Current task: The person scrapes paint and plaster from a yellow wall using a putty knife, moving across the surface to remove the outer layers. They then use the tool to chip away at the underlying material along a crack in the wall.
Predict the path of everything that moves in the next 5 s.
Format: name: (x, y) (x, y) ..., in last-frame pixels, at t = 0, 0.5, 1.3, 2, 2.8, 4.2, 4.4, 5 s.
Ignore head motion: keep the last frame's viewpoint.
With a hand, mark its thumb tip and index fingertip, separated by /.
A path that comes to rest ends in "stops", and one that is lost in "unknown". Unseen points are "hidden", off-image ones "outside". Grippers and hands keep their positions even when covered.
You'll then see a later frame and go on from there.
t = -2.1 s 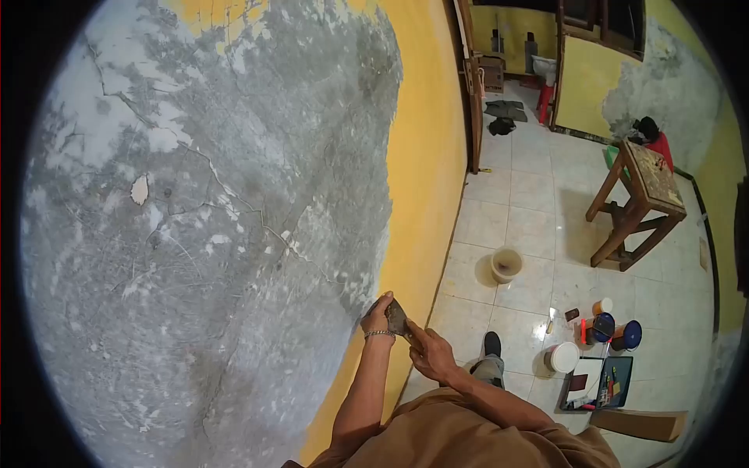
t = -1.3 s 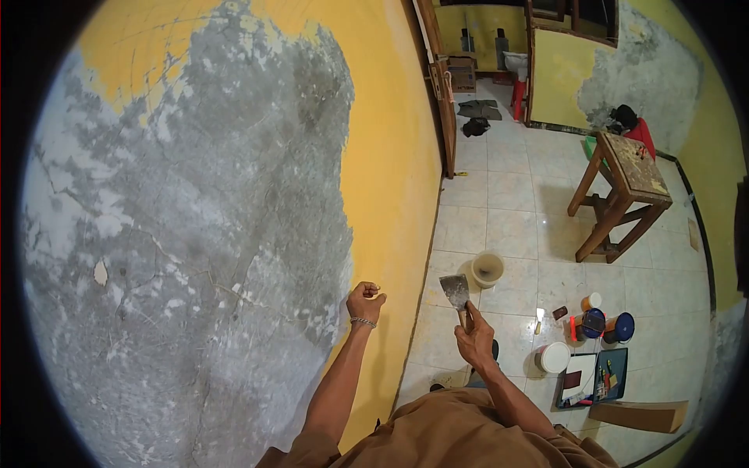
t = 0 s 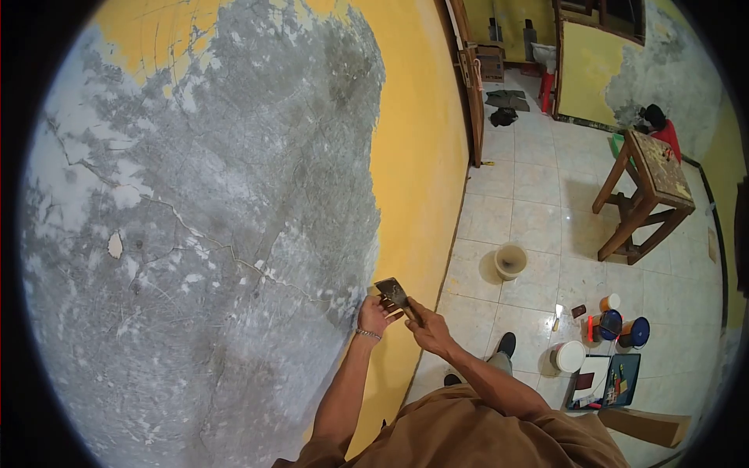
metal putty knife: (397, 297) (368, 312) (369, 307) (377, 288) (368, 310) (375, 293) (371, 305) (372, 320)
left hand: (379, 296)/(390, 294) (381, 308)/(386, 313) (376, 305)/(385, 313) (386, 285)/(393, 293) (379, 310)/(384, 313) (386, 290)/(392, 297) (381, 302)/(385, 307) (383, 324)/(388, 329)
right hand: (410, 321)/(414, 297) (384, 339)/(385, 326) (388, 334)/(386, 324) (393, 313)/(392, 300) (386, 337)/(388, 329) (392, 317)/(392, 311) (388, 329)/(387, 322) (381, 343)/(382, 328)

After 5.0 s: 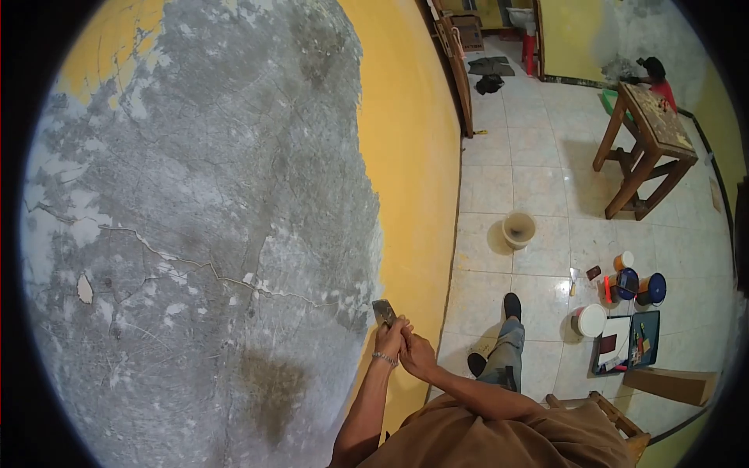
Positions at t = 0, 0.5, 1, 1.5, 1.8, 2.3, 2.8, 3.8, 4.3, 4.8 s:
metal putty knife: (386, 315) (413, 262) (387, 301) (379, 300) (382, 296) (383, 293) (383, 291) (380, 300) (382, 291) (384, 280)
left hand: (399, 318)/(404, 322) (386, 339)/(389, 337) (398, 294)/(404, 298) (390, 295)/(395, 298) (394, 288)/(402, 295) (393, 291)/(405, 297) (392, 285)/(402, 292) (388, 294)/(400, 298) (396, 285)/(402, 293) (392, 274)/(402, 283)
right hand: (399, 338)/(399, 322) (419, 277)/(422, 270) (408, 333)/(408, 313) (404, 327)/(401, 311) (406, 320)/(403, 306) (409, 319)/(408, 312) (407, 312)/(406, 306) (406, 328)/(402, 309) (410, 316)/(408, 304) (408, 309)/(407, 298)

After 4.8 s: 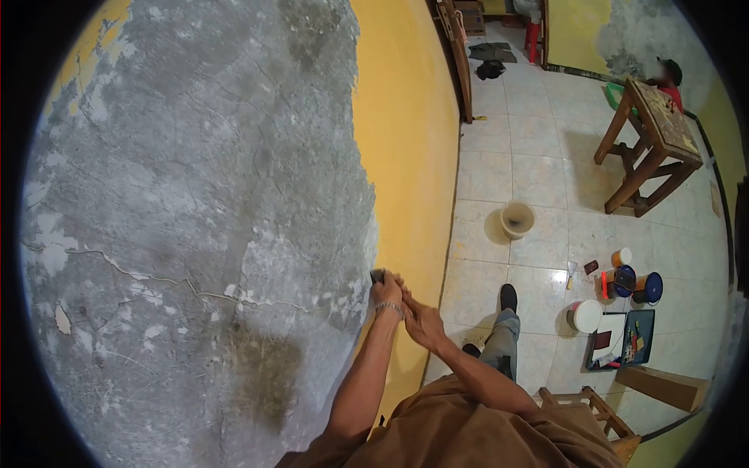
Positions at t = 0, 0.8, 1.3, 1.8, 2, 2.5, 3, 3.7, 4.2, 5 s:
metal putty knife: (379, 277) (378, 289) (374, 294) (377, 281) (375, 284) (375, 284) (375, 273) (376, 278) (370, 297) (379, 276)
left hand: (388, 270)/(398, 280) (386, 280)/(398, 286) (386, 282)/(395, 290) (385, 273)/(398, 281) (381, 272)/(395, 278) (384, 275)/(397, 281) (380, 267)/(395, 274) (380, 269)/(393, 275) (377, 287)/(391, 294) (386, 269)/(398, 276)

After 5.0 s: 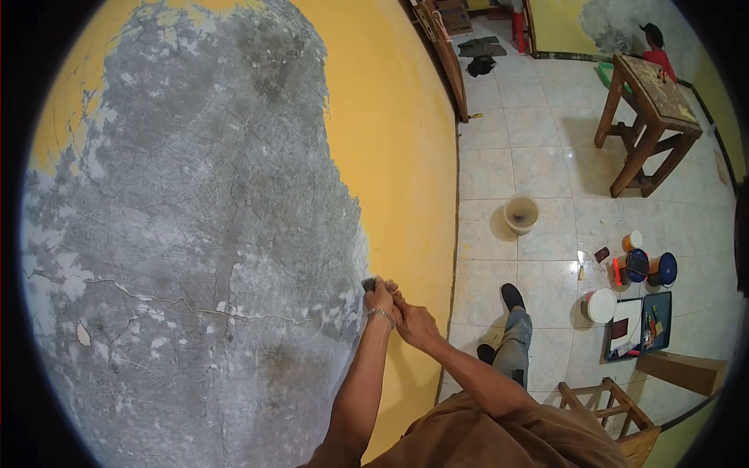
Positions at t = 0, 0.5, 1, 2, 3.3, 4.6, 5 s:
metal putty knife: (371, 285) (370, 289) (367, 284) (371, 305) (378, 308) (372, 319) (366, 319)
left hand: (378, 278)/(391, 284) (377, 280)/(390, 286) (375, 274)/(387, 280) (376, 296)/(389, 301) (370, 321)/(393, 315) (385, 320)/(391, 318) (373, 323)/(381, 320)
right hand: (394, 310)/(394, 299) (398, 311)/(396, 297) (394, 305)/(393, 293) (397, 331)/(395, 313) (388, 323)/(389, 304) (381, 341)/(382, 316) (375, 338)/(378, 318)

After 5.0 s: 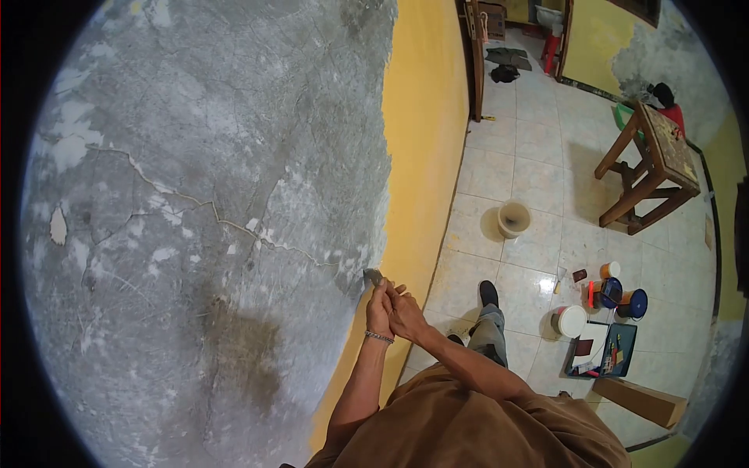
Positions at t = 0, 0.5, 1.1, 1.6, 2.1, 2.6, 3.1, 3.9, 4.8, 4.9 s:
metal putty knife: (376, 278) (376, 270) (375, 274) (375, 281) (389, 265) (373, 281) (375, 278) (376, 273) (381, 258) (383, 261)
left hand: (384, 283)/(390, 282) (382, 269)/(392, 277) (382, 273)/(388, 284) (387, 275)/(391, 286) (392, 263)/(406, 272) (387, 276)/(394, 283) (388, 277)/(390, 284) (389, 269)/(394, 277) (393, 259)/(397, 268) (394, 264)/(398, 271)
right hand: (383, 299)/(386, 279) (383, 293)/(386, 273) (384, 298)/(385, 280) (386, 304)/(385, 286) (395, 286)/(397, 269) (385, 307)/(391, 288) (385, 302)/(388, 282) (390, 291)/(392, 281) (391, 281)/(394, 268) (395, 281)/(399, 267)

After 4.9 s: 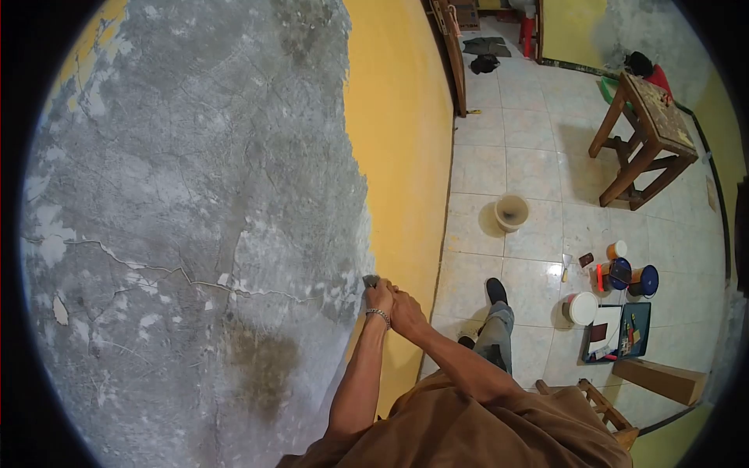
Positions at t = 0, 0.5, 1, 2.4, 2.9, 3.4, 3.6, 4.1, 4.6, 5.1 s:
metal putty knife: (372, 282) (370, 279) (367, 290) (381, 290) (371, 272) (375, 256) (371, 257) (367, 254) (368, 259) (373, 246)
left hand: (385, 283)/(390, 290) (382, 280)/(386, 286) (380, 283)/(387, 289) (366, 305)/(388, 296) (379, 304)/(392, 293) (403, 288)/(409, 281) (398, 290)/(405, 281) (378, 284)/(391, 278) (391, 287)/(400, 282) (392, 276)/(403, 272)
right hand: (386, 302)/(388, 287) (387, 299)/(388, 284) (386, 306)/(389, 289) (382, 304)/(387, 294) (375, 282)/(380, 280) (382, 266)/(385, 262) (378, 266)/(380, 263) (369, 267)/(373, 265) (376, 267)/(380, 269) (382, 257)/(384, 259)

